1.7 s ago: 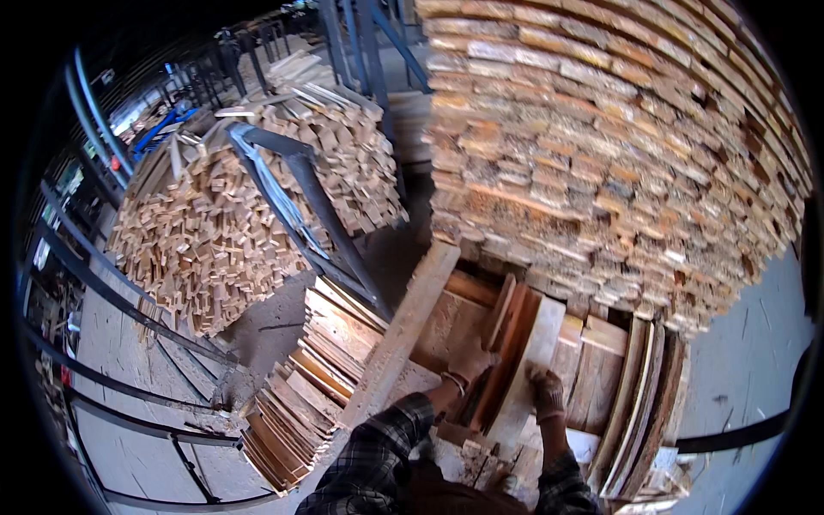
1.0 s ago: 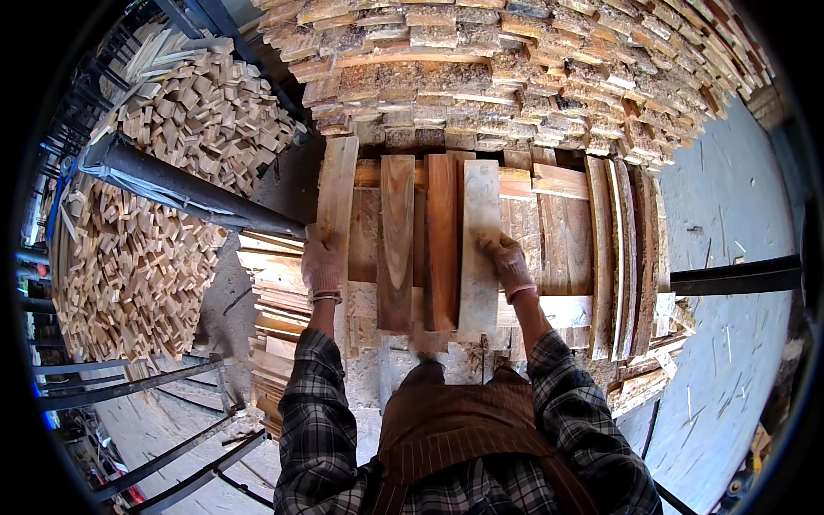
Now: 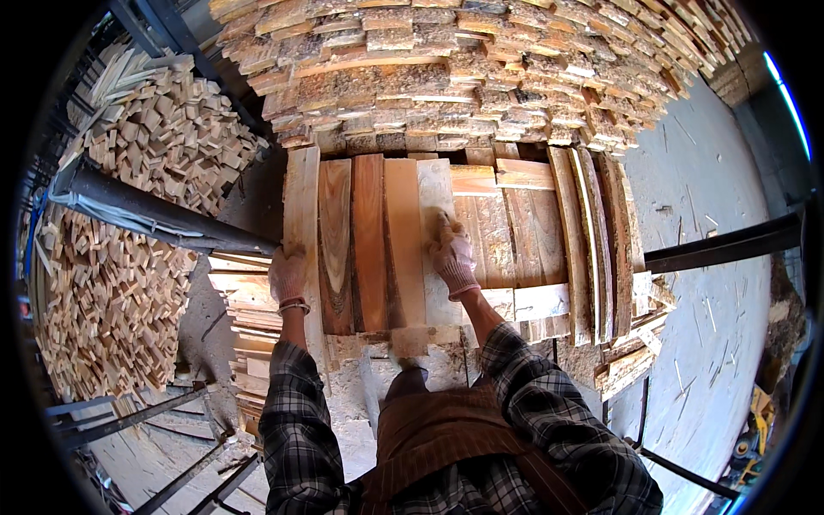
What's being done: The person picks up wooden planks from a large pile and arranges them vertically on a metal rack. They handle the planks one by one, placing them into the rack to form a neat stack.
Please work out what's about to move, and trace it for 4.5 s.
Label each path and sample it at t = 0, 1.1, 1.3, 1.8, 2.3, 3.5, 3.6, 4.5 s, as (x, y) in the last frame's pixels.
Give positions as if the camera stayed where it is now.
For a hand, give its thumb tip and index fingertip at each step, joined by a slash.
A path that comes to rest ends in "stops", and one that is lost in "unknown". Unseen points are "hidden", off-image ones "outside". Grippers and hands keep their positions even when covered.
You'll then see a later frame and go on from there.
long pale plank: (301, 242) hidden hidden hidden hidden (285, 272) stops
short whitish plank: (439, 241) hidden hidden hidden hidden (419, 246) stops
short golden-brown plank: hidden (286, 474) (286, 474) (281, 473) (274, 478) (407, 336) (408, 315) (348, 264)
short cream plank: hidden (286, 464) (286, 464) (281, 465) (274, 467) (454, 295) (476, 274) (472, 242)
short dark brown plank: hidden hidden hidden (282, 460) (276, 464) (443, 304) (468, 279) hidden
left hand: (300, 246)/(286, 248) (329, 465)/(326, 482) (312, 460)/(303, 479) (319, 464)/(303, 479) (301, 477)/(293, 481) (409, 353)/(405, 339) (406, 332)/(402, 319) (343, 278)/(333, 275)
right hand: (431, 242)/(441, 213) (380, 440)/(373, 426) (376, 432)/(372, 420) (384, 421)/(381, 408) (368, 425)/(364, 411) (483, 316)/(462, 286) (499, 289)/(483, 267) (555, 248)/(585, 222)

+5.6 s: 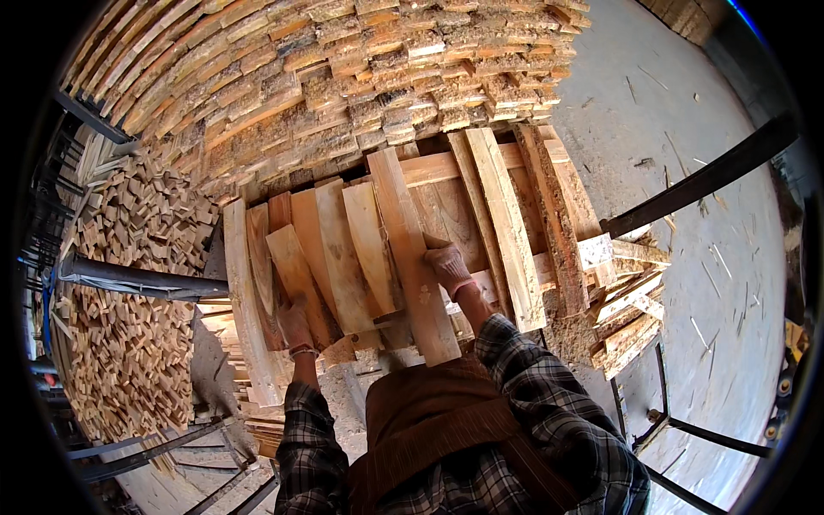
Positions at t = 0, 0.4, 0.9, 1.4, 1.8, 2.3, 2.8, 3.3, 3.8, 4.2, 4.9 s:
short golden-brown plank: (303, 286) (294, 292) (293, 293) (298, 288) (302, 290) (348, 256) (423, 235) (509, 234) (484, 225) (502, 233) (458, 221)
short cream plank: (371, 247) (371, 247) (371, 247) (371, 247) (371, 247) (430, 222) (461, 225) (522, 205) (502, 211) (499, 218) (490, 206)
long beige plank: (483, 225) (483, 225) (483, 225) (492, 242) (433, 245) (433, 236) stops
long yellowish plank: (507, 227) (507, 227) (507, 227) (507, 227) (507, 227) (507, 227) (507, 227) (472, 229) (355, 286) (362, 281) (352, 283)
left hand: (300, 292)/(297, 292) (295, 297)/(293, 297) (290, 301)/(288, 303) (298, 294)/(296, 294) (301, 296)/(301, 296) (348, 266)/(345, 263) (437, 257)/(442, 259) (464, 225)/(459, 227) (347, 280)/(341, 275) (351, 274)/(344, 274) (344, 278)/(334, 278)
right hand: (428, 253)/(416, 237) (421, 252)/(412, 234) (425, 253)/(429, 232) (476, 252)/(490, 217) (437, 239)/(441, 210) (413, 215)/(427, 215) (445, 264)/(466, 212) (543, 217)/(513, 237) (500, 235)/(516, 190) (496, 241)/(519, 203) (483, 223)/(503, 192)

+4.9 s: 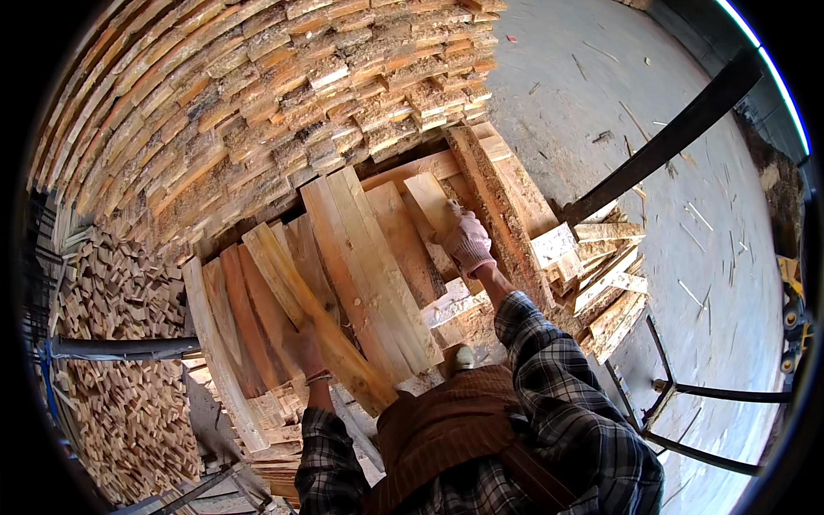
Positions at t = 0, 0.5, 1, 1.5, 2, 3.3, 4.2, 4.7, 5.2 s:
long yellowish plank: (313, 319) (310, 320) (305, 320) (317, 319) (343, 282) (255, 251) stops
long salmon-tan plank: hidden hidden hidden hidden hidden (256, 387) (305, 360) (307, 360) (300, 364)
long bark-edged plank: (500, 212) (521, 204) (540, 184) (525, 190) (485, 214) (485, 214) (541, 194) (535, 185) (446, 234)
left hand: (306, 315)/(297, 316) (303, 318)/(297, 318) (298, 319)/(293, 318) (306, 318)/(298, 318) (291, 313)/(254, 307) (310, 388)/(302, 374) (333, 312)/(311, 302) stops
right hand: (435, 239)/(452, 203) (485, 240)/(508, 197) (521, 226)/(540, 182) (531, 215)/(539, 175) (354, 321)/(349, 281) (345, 393)/(308, 363) (502, 232)/(521, 183) (531, 220)/(548, 180) (462, 250)/(462, 219)

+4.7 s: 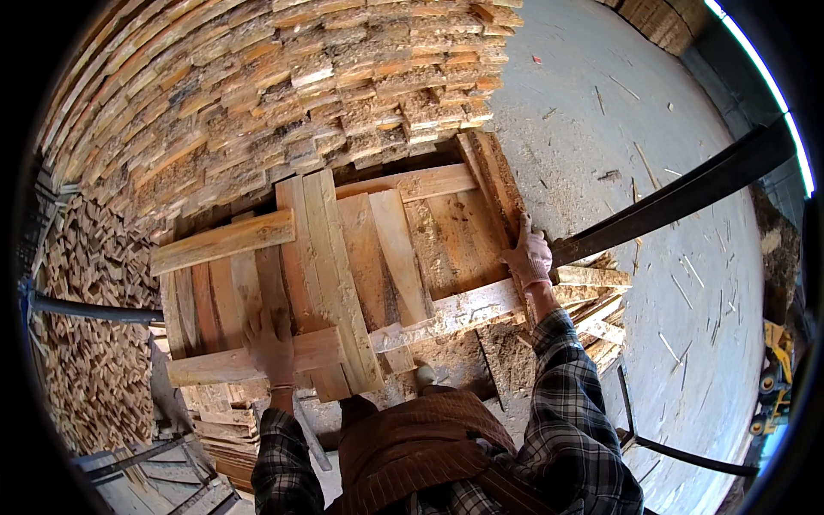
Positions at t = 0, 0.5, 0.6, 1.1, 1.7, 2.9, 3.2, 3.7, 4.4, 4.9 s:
long salmon-tan plank: (254, 360) (249, 362) (248, 355) (232, 366) stops
long bark-edged plank: (511, 221) (413, 252) (341, 268) hidden hidden hidden hidden hidden (506, 229) (506, 229)
dark red plank: hidden hidden hidden hidden (239, 447) (260, 457) (265, 459) (269, 472) (328, 323) (443, 245)
pale knotted plank: hidden hidden hidden hidden (239, 453) (253, 463) (260, 466) (265, 481) (265, 310) (414, 219)
orange-brown plank: hidden hidden hidden hidden (242, 460) (258, 472) (266, 476) (263, 487) (285, 371) (302, 333)
narrow bark-covered plank: hidden hidden hidden hidden hidden (249, 469) (257, 472) (256, 488) (261, 368) (264, 317)
left hand: (285, 319)/(266, 308) (282, 320)/(261, 308) (284, 313)/(266, 298) (276, 466)/(276, 472) (261, 457)/(264, 471) (283, 464)/(274, 480) (284, 471)/(286, 480) (290, 492)/(294, 491) (321, 441)/(304, 399) (334, 411)/(330, 378)
right hand: (504, 255)/(530, 216) (414, 283)/(424, 248) (345, 295)/(354, 252) (263, 451)/(253, 431) (276, 465)/(267, 454) (293, 464)/(292, 460) (281, 465)/(291, 466) (271, 475)/(280, 478) (341, 371)/(326, 343) (441, 261)/(437, 247)

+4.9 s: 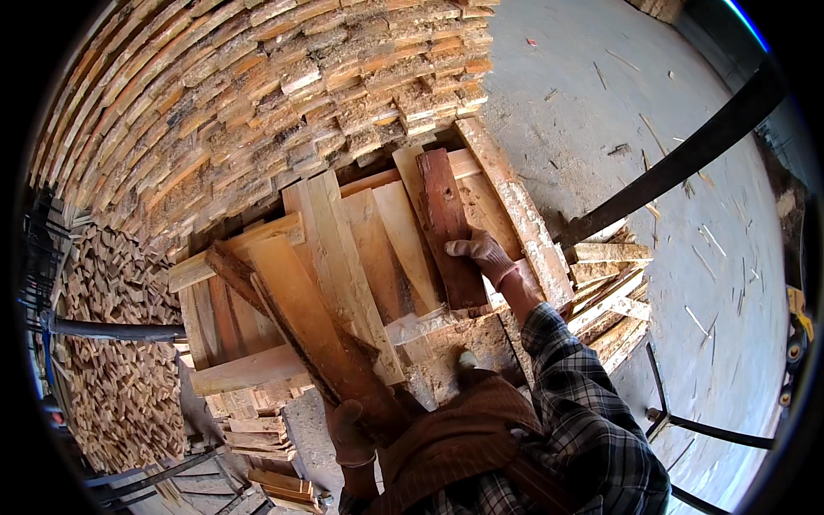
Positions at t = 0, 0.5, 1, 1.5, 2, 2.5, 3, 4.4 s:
dark red plank: (451, 229) (450, 212) (480, 195) (481, 217) (488, 214) (498, 214) stops
pale knotted plank: (418, 206) (429, 233) (429, 233) (429, 233) (429, 233) (430, 222) (443, 240) (443, 240)
orange-brown plank: (315, 328) (288, 330) (320, 348) (378, 260) (379, 260) (379, 260) (379, 260) (266, 297)
narrow bark-covered plank: (277, 315) (252, 323) (273, 329) (293, 313) (293, 313) (293, 313) (290, 306) (293, 290)
left hand: (351, 404)/(347, 372) (327, 408)/(320, 373) (351, 417)/(351, 390) (384, 303)/(350, 278) (517, 259)/(490, 226) (487, 274)/(464, 245) (307, 296)/(259, 306) (281, 314)/(256, 292)
right hand: (450, 245)/(445, 232) (445, 245)/(467, 194) (475, 220)/(485, 181) (512, 210)/(523, 185) (541, 215)/(532, 202) (533, 209)/(528, 198) (415, 250)/(424, 201) (279, 299)/(280, 247)

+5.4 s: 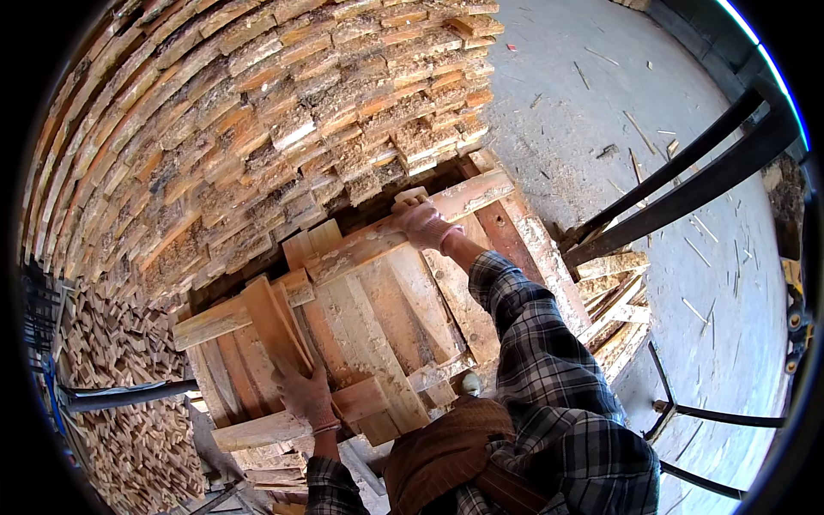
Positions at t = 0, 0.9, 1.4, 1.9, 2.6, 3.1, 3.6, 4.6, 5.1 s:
orange-brown plank: (283, 337) (268, 354) (237, 374) (215, 380) hidden hidden hidden hidden hidden
orange-brown plank: (297, 332) (303, 352) (253, 367) (245, 376) hidden hidden hidden hidden hidden
left hand: (316, 367)/(272, 356) (288, 376)/(251, 360) (235, 383)/(221, 378) (218, 385)/(204, 381) (594, 331)/(590, 296) (573, 317)/(576, 287) (578, 318)/(573, 308) (574, 335)/(578, 305) (579, 343)/(579, 314)
right hand: (395, 233)/(381, 232) (322, 366)/(315, 328) (268, 380)/(258, 347) (293, 424)/(285, 405) (576, 354)/(584, 347) (565, 345)/(561, 349) (591, 363)/(583, 357) (573, 346)/(572, 345) (598, 338)/(592, 335)

